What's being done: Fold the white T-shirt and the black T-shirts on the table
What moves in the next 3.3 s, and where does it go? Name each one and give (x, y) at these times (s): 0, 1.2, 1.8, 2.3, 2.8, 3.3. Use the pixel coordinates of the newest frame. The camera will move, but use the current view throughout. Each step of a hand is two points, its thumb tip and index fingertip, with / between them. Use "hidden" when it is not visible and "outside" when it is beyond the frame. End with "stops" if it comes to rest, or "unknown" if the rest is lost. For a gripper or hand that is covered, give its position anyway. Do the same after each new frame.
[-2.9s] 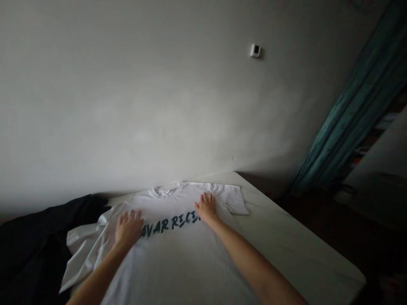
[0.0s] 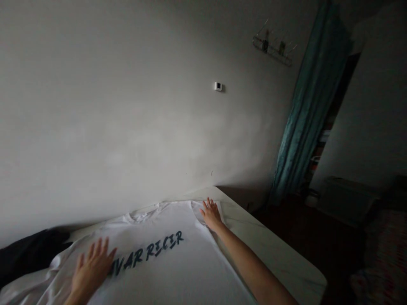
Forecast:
white T-shirt with dark lettering: (153, 275) (153, 275) (152, 282) stops
left hand: (113, 259)/(117, 250) outside (5, 279)/(10, 277) outside (66, 270)/(72, 253) (48, 274)/(54, 257)
right hand: (202, 210)/(204, 203) (165, 292)/(158, 289) (20, 292)/(9, 274) (6, 279)/outside (92, 244)/(100, 233) (97, 247)/(108, 231)

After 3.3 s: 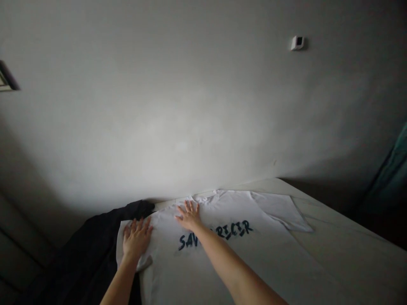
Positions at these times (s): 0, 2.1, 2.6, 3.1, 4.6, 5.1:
white T-shirt with dark lettering: (220, 258) (220, 258) (222, 257) (219, 258) (228, 263) (223, 258)

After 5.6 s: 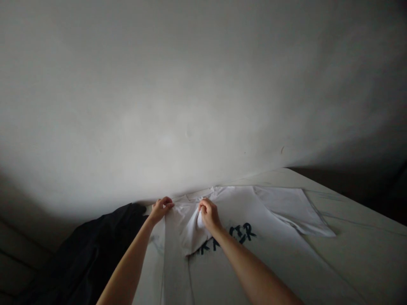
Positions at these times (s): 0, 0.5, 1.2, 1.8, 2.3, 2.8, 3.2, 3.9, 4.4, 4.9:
left hand: (173, 204)/(172, 204) (175, 207)/(174, 205) (174, 208)/(177, 204) (183, 216)/(181, 206) (186, 217)/(183, 205) (188, 219)/(183, 206) (189, 219)/(183, 205) (181, 218)/(181, 207) (181, 217)/(180, 205) (185, 217)/(185, 206)
right hand: (204, 209)/(201, 212) (202, 207)/(198, 210) (202, 212)/(202, 202) (205, 224)/(208, 221) (211, 228)/(217, 222) unknown

